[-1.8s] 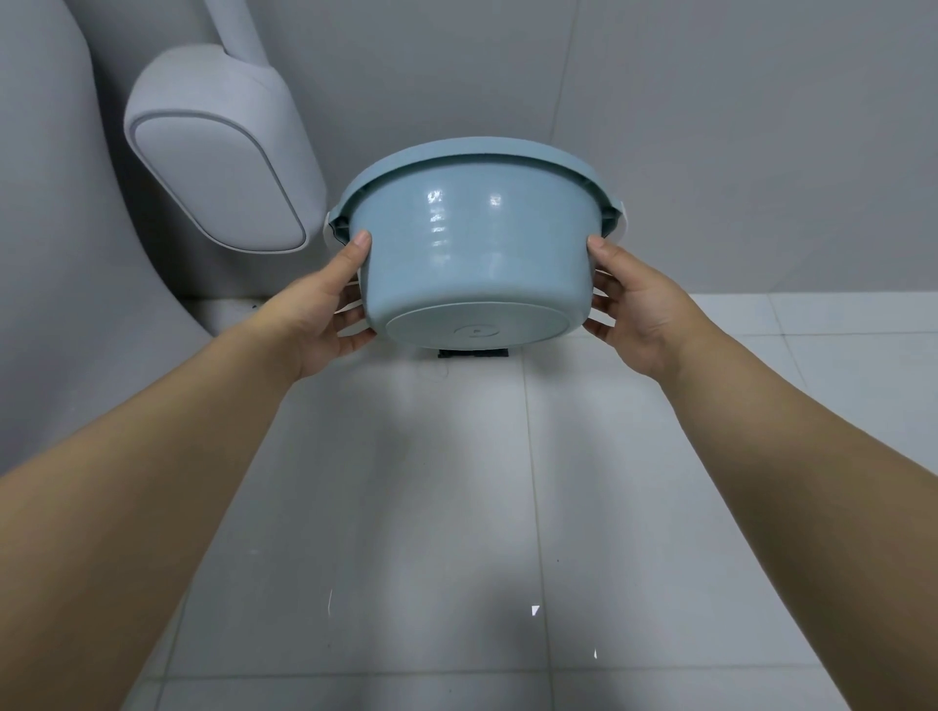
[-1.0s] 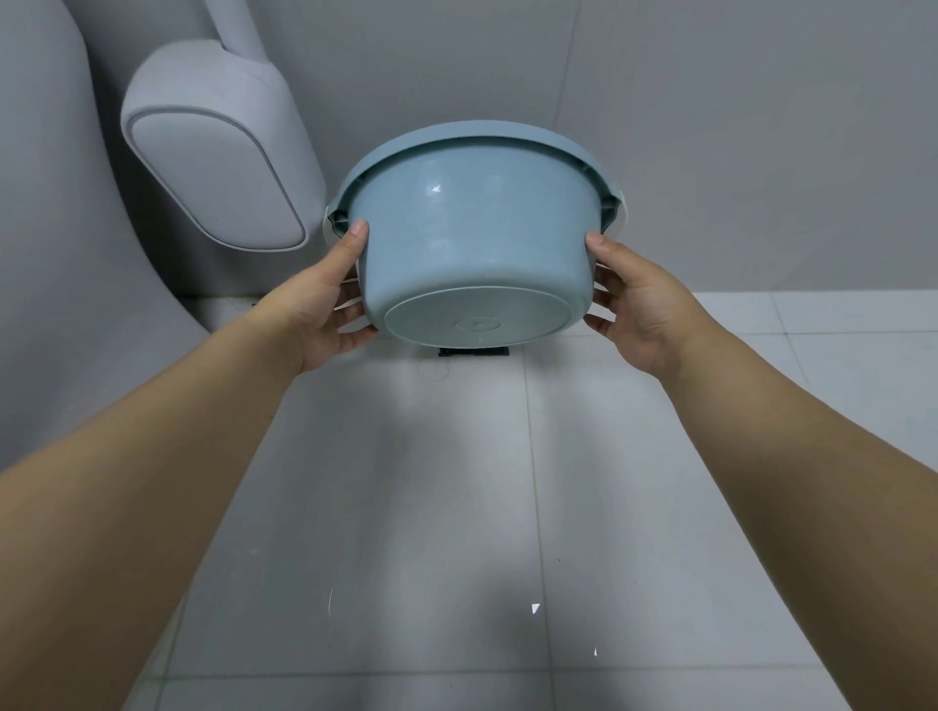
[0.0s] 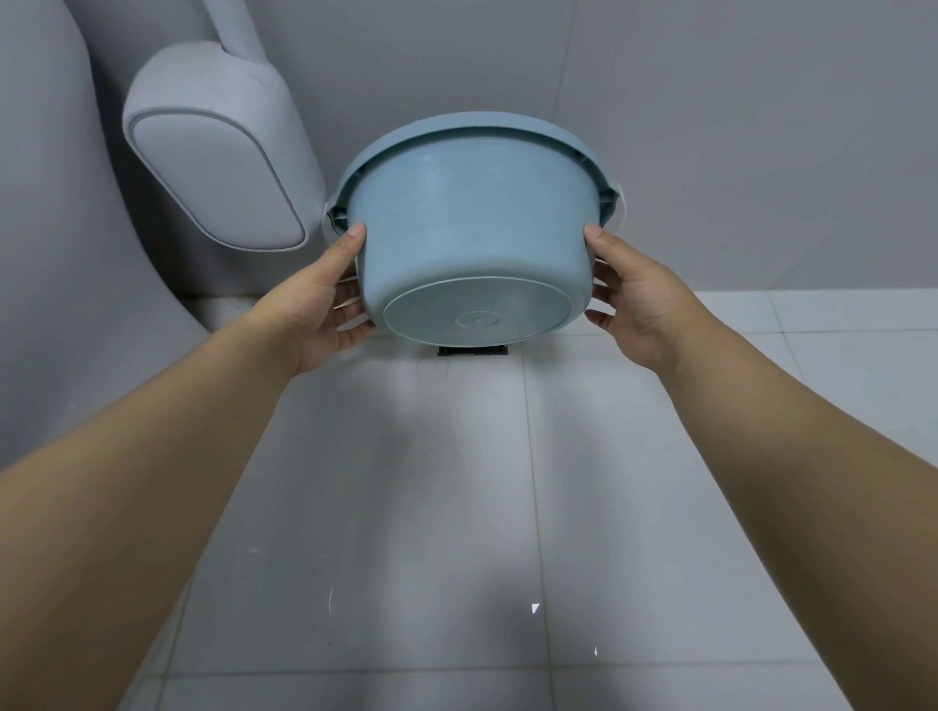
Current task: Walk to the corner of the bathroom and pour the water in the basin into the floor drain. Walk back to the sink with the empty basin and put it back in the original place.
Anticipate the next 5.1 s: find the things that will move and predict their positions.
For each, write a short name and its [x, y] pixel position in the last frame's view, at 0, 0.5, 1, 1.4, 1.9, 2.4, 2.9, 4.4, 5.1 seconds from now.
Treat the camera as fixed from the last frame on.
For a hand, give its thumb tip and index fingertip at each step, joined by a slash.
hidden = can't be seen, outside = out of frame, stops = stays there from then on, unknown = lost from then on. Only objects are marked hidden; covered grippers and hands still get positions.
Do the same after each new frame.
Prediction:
light blue plastic basin: [475, 229] [477, 220] [477, 216] [482, 204] [483, 198] [483, 221] [499, 266] [528, 368] hidden
left hand: [368, 226]/[386, 257] [368, 223]/[382, 246] [370, 218]/[382, 243] [372, 194]/[388, 236] [373, 167]/[384, 237] [370, 169]/[382, 250] [380, 200]/[389, 297] [439, 290]/[424, 373] unknown
right hand: [580, 230]/[569, 241] [584, 224]/[571, 238] [585, 222]/[573, 233] [592, 201]/[575, 228] [593, 182]/[584, 222] [598, 177]/[581, 233] [611, 197]/[584, 261] [683, 321]/[639, 394] unknown

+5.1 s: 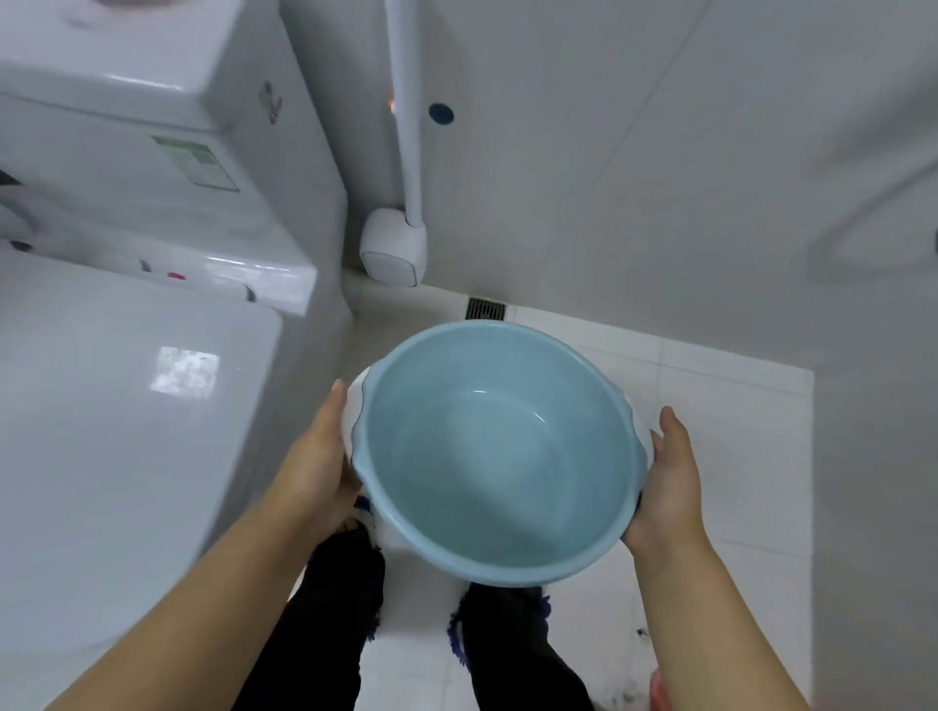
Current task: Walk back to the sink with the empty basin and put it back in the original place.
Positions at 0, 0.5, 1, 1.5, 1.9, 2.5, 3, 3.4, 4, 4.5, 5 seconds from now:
light blue plastic basin: [498, 453] [61, 581] hidden hidden hidden hidden hidden hidden hidden hidden hidden
left hand: [345, 383]/[399, 396] outside unknown
right hand: [658, 409]/[624, 414] [656, 361]/[543, 388] unknown

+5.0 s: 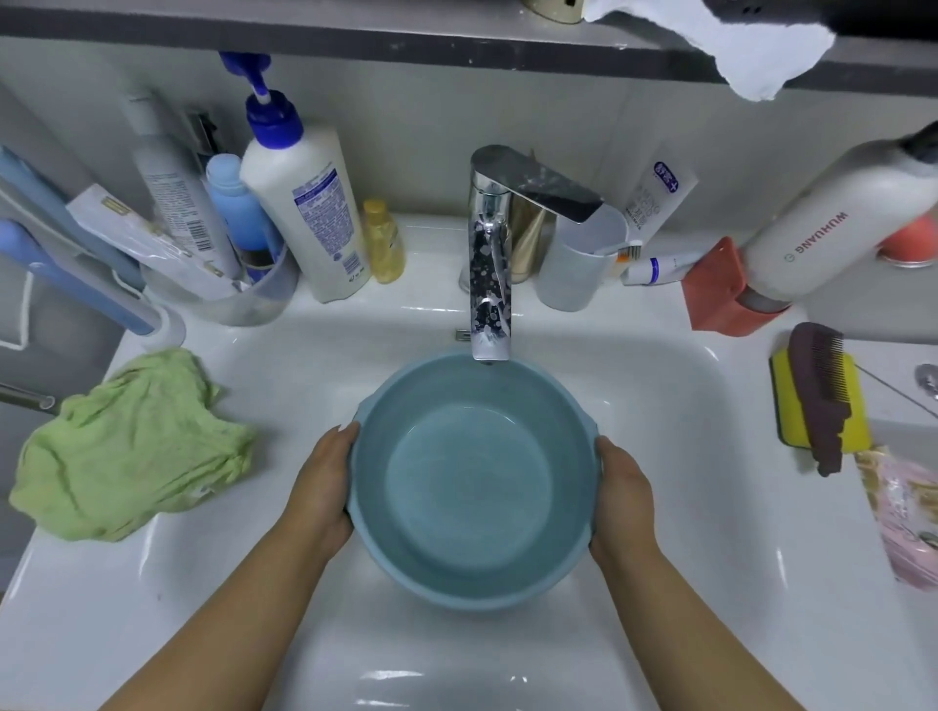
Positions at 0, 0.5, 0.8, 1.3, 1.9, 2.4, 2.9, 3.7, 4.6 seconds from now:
light blue plastic basin: [473, 479] [480, 470] [482, 470] [483, 468] [504, 472] [526, 470] [527, 471] [537, 464] [540, 469]
left hand: [360, 427]/[392, 428] [369, 416]/[391, 414] [370, 417]/[396, 413] [340, 413]/[368, 422] [392, 450]/[407, 475] [398, 442]/[423, 446] [396, 434]/[416, 441] [417, 473]/[407, 484] [425, 465]/[426, 477]
right hand: [593, 452]/[585, 474] [598, 447]/[593, 468] [600, 445]/[595, 462] [629, 434]/[600, 437] [620, 459]/[627, 448] [653, 452]/[658, 442] [662, 452]/[665, 445] [659, 433]/[666, 417] [663, 434]/[666, 419]

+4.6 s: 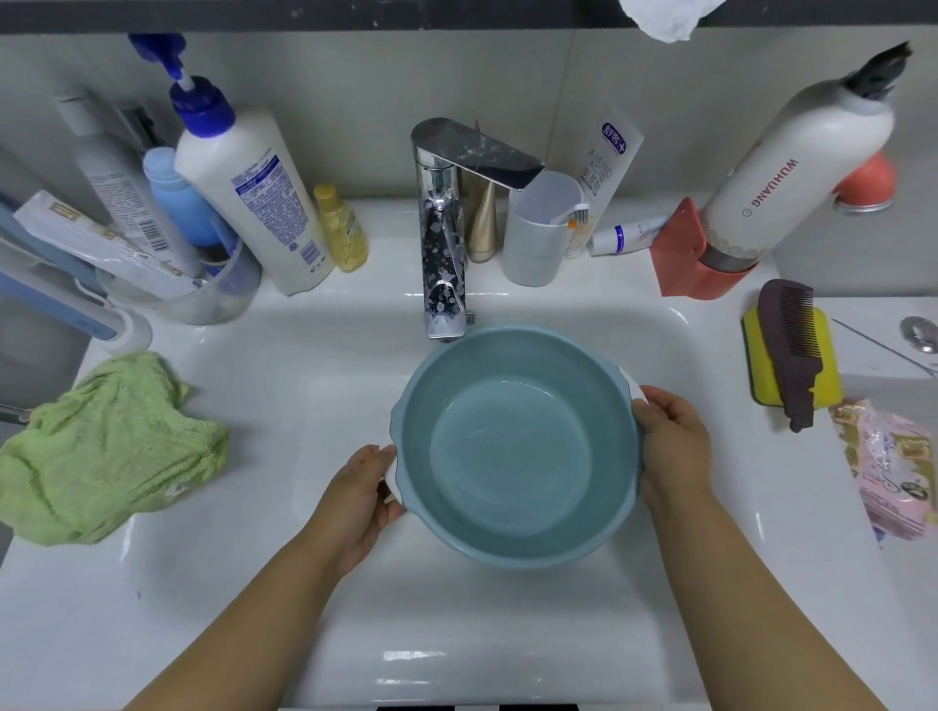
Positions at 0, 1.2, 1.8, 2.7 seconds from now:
left hand: [400, 450]/[402, 461] [379, 432]/[399, 432] [397, 466]/[406, 460] [376, 456]/[382, 450]
right hand: [636, 402]/[640, 388] [658, 396]/[661, 392] [647, 415]/[653, 389] [666, 403]/[677, 382]

